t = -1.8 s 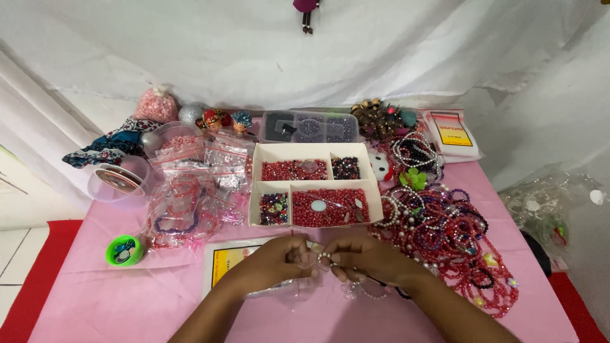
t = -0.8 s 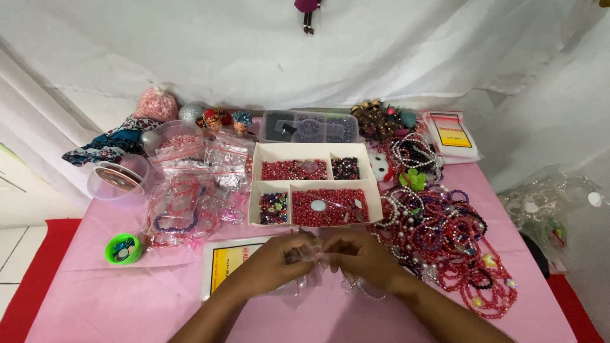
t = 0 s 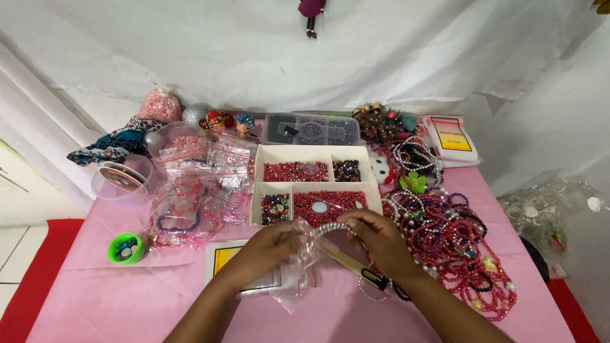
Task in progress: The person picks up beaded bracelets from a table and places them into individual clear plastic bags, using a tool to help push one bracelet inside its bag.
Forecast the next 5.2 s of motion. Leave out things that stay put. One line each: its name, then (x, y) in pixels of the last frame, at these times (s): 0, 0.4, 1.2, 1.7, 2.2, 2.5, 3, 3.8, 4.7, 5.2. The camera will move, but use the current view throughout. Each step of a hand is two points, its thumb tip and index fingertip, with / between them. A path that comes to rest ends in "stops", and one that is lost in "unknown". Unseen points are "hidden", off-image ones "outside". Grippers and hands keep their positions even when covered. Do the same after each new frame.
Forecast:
silver beaded bracelet: (322, 238) (313, 262) (318, 253) (315, 259) (318, 264) (315, 266) (313, 257) (319, 262) (322, 273) (330, 284)
clear zip bag: (296, 269) (302, 277) (307, 266) (307, 266) (313, 268) (312, 268) (311, 258) (318, 261) (322, 268) (329, 279)
left hand: (304, 240)/(313, 235) (314, 253)/(321, 253) (313, 246)/(318, 243) (315, 247)/(319, 236) (318, 251)/(326, 233) (315, 243)/(321, 237) (303, 228)/(309, 220) (315, 246)/(319, 229) (308, 234)/(305, 235) (319, 246)/(318, 249)
right hand: (351, 221)/(339, 220) (332, 242)/(322, 241) (343, 231)/(343, 230) (333, 245)/(335, 246) (336, 242)/(336, 241) (337, 242)/(332, 237) (344, 239)/(332, 226) (336, 242)/(331, 233) (339, 240)/(341, 242) (327, 249)/(321, 242)

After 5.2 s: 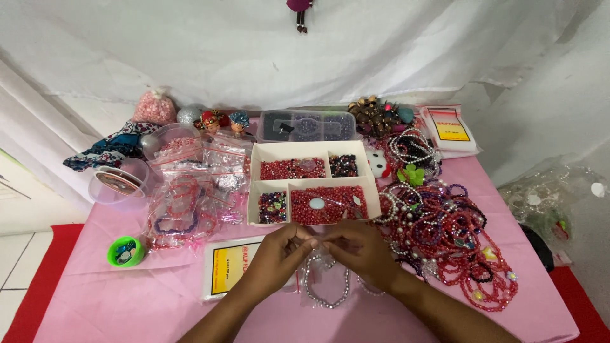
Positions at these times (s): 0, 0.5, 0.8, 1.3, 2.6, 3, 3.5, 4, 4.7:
silver beaded bracelet: (327, 280) (327, 286) (326, 282) (317, 263) (315, 242) (237, 206) hidden hidden (167, 202)
clear zip bag: (326, 275) (326, 282) (325, 277) (318, 259) (316, 234) (236, 203) (184, 205) (194, 200) (167, 199)
left hand: (316, 242)/(315, 245) (319, 251)/(317, 250) (318, 243)/(318, 245) (301, 227)/(299, 231) (307, 231)/(308, 224) (230, 200)/(221, 194) (180, 186)/(153, 161) (214, 201)/(197, 174) (309, 292)/(312, 243)
right hand: (323, 246)/(317, 238) (320, 251)/(319, 253) (320, 248)/(317, 247) (333, 234)/(336, 237) (337, 230)/(333, 222) (348, 220)/(339, 220) (341, 223)/(332, 228) (334, 229)/(329, 236) (330, 233)/(334, 246)

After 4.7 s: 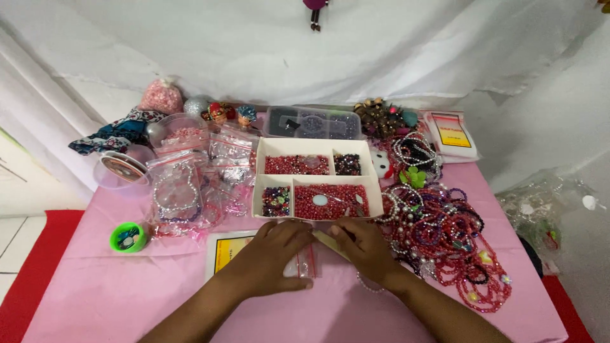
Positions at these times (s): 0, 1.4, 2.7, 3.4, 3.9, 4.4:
clear zip bag: hidden (320, 243) (313, 224) (318, 231) (323, 211) (322, 217)
yellow-labeled pack of zip bags: (250, 257) (267, 256) (250, 257) stops
left hand: (310, 287)/(315, 238) (313, 279)/(312, 227) (306, 248)/(297, 198) (302, 244)/(303, 232) (289, 233)/(293, 229) (295, 253)/(304, 246)
right hand: (333, 229)/(336, 242) (329, 236)/(330, 243) (323, 253)/(312, 230) (330, 235)/(323, 236) (340, 225)/(333, 230) (330, 238)/(331, 244)

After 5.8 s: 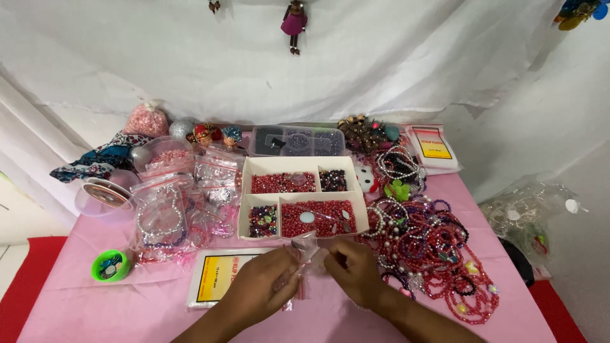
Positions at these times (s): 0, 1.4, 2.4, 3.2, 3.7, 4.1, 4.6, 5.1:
clear zip bag: (308, 255) (312, 238) (296, 245) (289, 245) (285, 244) (280, 247) stops
bunch of purple and red bracelets: hidden hidden hidden (433, 213) (422, 216) (420, 219) (444, 206) (442, 204)
left hand: (298, 277)/(297, 272) (289, 264)/(288, 269) (272, 232)/(276, 209) (264, 232)/(270, 230) (264, 233)/(252, 215) (256, 231)/(250, 214) stops
right hand: (325, 254)/(334, 266) (328, 253)/(318, 230) (313, 271)/(319, 228) (319, 256)/(317, 240) (402, 225)/(404, 195) (420, 224)/(417, 220) (456, 213)/(448, 193) (462, 196)/(462, 202)

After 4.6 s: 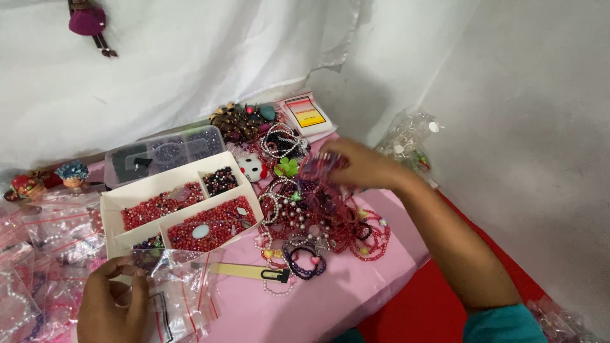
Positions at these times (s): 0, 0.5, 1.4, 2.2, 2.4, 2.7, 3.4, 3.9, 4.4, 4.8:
clear zip bag: (179, 281) (178, 285) (179, 286) (185, 310) (185, 310) (185, 310) (174, 331) (198, 307) (187, 305) (194, 289)
red beaded bracelet: hidden hidden (343, 183) (262, 223) (208, 281) (226, 326) (202, 329) (230, 262) (240, 277) (247, 289)
bunch of purple and red bracelets: (321, 173) (319, 173) (309, 187) stops
left hand: (140, 276)/(127, 260) (144, 280)/(131, 263) (141, 278)/(128, 263) (147, 279)/(118, 264) (167, 298)/(166, 278) (182, 297)/(190, 284) (189, 318)/(198, 270) (215, 323)/(209, 279) (199, 298)/(204, 289) (194, 288)/(192, 287)
right hand: (330, 177)/(320, 161) (328, 161)/(332, 166) (356, 160)/(352, 163) (269, 199)/(269, 202) (224, 224)/(215, 232) (216, 232)/(212, 233) (215, 286)/(210, 290) (243, 217)/(240, 221) (233, 232)/(210, 230) (228, 254)/(215, 253)

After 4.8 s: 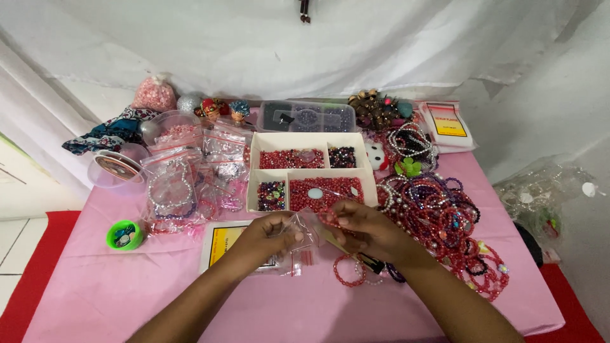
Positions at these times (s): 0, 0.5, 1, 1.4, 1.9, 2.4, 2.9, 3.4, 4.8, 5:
clear zip bag: (301, 235) (300, 249) (286, 228) (294, 243) (292, 260) (290, 242) (294, 255) (288, 241) (289, 257) (290, 255)
red beaded bracelet: (347, 257) (350, 272) (323, 221) (316, 234) (302, 254) (304, 230) (298, 252) (288, 239) (287, 257) (290, 255)
left hand: (304, 235)/(300, 233) (313, 256)/(316, 244) (280, 213)/(289, 215) (301, 239)/(308, 242) (300, 248)/(314, 238) (290, 223)/(293, 213) (304, 240)/(311, 233) (285, 217)/(294, 211) (297, 232)/(305, 228) (302, 237)/(311, 233)
right hand: (339, 220)/(326, 214) (324, 242)/(321, 238) (331, 224)/(326, 225) (335, 217)/(326, 216) (319, 244)/(313, 241) (339, 212)/(331, 205) (325, 228)/(315, 228) (325, 226)/(323, 214) (330, 224)/(319, 223) (335, 219)/(326, 212)

